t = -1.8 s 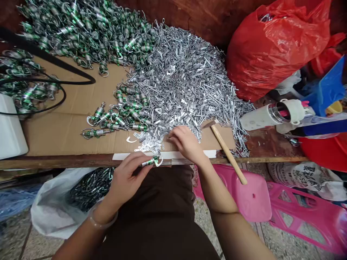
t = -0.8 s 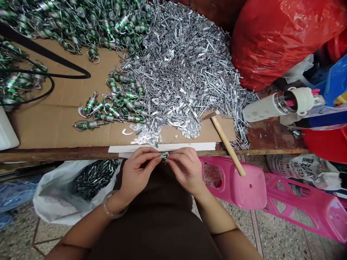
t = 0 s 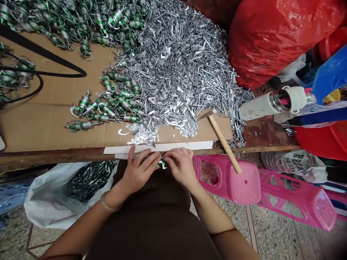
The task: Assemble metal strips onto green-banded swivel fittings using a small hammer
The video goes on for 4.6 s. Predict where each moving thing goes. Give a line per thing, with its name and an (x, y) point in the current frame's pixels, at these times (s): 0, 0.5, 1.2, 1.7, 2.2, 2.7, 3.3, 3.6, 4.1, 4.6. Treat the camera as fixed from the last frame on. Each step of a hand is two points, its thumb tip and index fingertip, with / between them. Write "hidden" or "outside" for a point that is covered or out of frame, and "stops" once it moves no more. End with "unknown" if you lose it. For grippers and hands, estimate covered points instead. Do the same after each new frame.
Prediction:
small wooden-handled hammer: (221, 138) (221, 138) (221, 138) (221, 138) (221, 138) (190, 170) (228, 142) (222, 138) stops
right hand: (165, 159)/(163, 161) (172, 125)/(171, 127) (181, 127)/(178, 128) (165, 157)/(160, 156) (209, 124)/(218, 117) (177, 167)/(171, 158) (216, 124)/(217, 118) (181, 141)/(180, 141) (178, 144)/(176, 143) (170, 165)/(165, 162)

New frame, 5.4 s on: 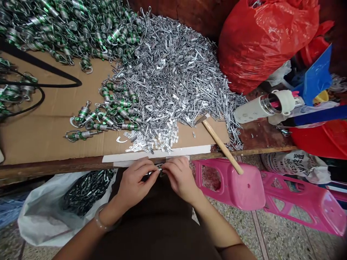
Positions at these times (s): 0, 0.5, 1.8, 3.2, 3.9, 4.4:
left hand: (157, 170)/(159, 171) (155, 168)/(160, 162) (155, 168)/(156, 167) (154, 170)/(159, 169) (157, 172)/(160, 164) (156, 174)/(160, 173)
right hand: (165, 169)/(159, 167) (164, 159)/(165, 157) (162, 160)/(160, 163) (213, 130)/(215, 124) (166, 174)/(167, 177) (166, 179)/(166, 170)

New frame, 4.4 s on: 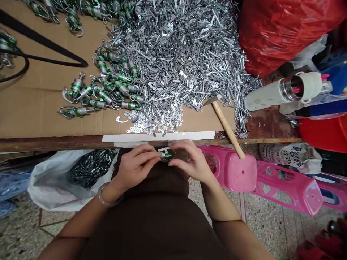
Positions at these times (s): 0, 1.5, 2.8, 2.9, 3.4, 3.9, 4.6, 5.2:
small wooden-handled hammer: (226, 125) (226, 125) (226, 125) (226, 125) (226, 125) (226, 125) (225, 125) (195, 160)
right hand: (168, 161)/(168, 153) (167, 144)/(164, 144) (163, 143)/(161, 145) (163, 142)/(161, 145) (164, 143)/(163, 145) (163, 144)/(162, 145) (214, 113)/(223, 110) (179, 157)/(175, 146)

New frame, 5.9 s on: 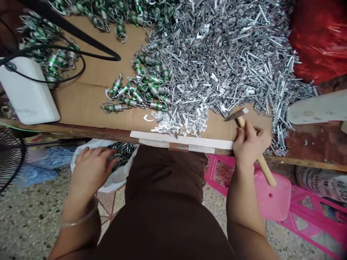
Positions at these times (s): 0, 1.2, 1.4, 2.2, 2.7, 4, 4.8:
small wooden-handled hammer: (253, 144) (254, 142) (254, 142) (254, 142) (254, 142) (251, 140) (229, 167)
green-banded swivel fitting: (115, 108) (179, 154) (179, 154) (180, 152) (179, 157) (179, 151) (180, 152)
left hand: (119, 156)/(118, 154) (178, 158)/(181, 154) (179, 158)/(186, 150) (181, 153)/(182, 152) (179, 158)/(183, 153) (179, 152)/(180, 152) (178, 152)/(180, 152)
right hand: (239, 129)/(245, 121) (197, 151)/(196, 155) (190, 159)/(184, 160) (192, 155)/(188, 154) (188, 152)/(185, 154) (234, 121)/(242, 118) (202, 149)/(198, 144)

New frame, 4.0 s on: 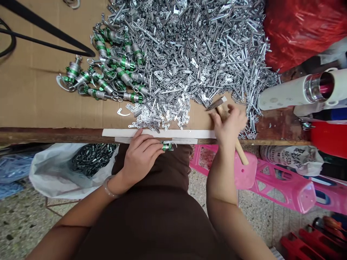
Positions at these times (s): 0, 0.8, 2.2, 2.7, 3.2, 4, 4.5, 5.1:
small wooden-handled hammer: (229, 129) (211, 159) (231, 129) (231, 129) (231, 129) (231, 129) (231, 129) (203, 163)
left hand: (162, 148)/(163, 148) (161, 148)/(163, 147) (161, 149)/(161, 149) (162, 151)/(164, 152) (164, 148)/(168, 142) (164, 149)/(164, 148) stops
right hand: (215, 111)/(221, 107) (185, 143)/(181, 137) (173, 148)/(171, 146) (171, 149)/(168, 149) (179, 130)/(181, 128) (174, 142)/(168, 140) (203, 122)/(205, 122) (191, 158)/(186, 143)

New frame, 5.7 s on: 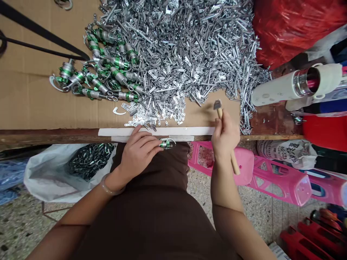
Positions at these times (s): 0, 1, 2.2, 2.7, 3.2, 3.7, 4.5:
small wooden-handled hammer: (226, 136) (224, 124) (224, 124) (224, 124) (224, 124) (228, 127) (198, 151)
right hand: (219, 121)/(221, 112) (170, 152)/(165, 156) (167, 140)/(165, 142) (161, 120)/(161, 121) (160, 140)/(158, 141) (215, 109)/(219, 106) (191, 141)/(186, 136)

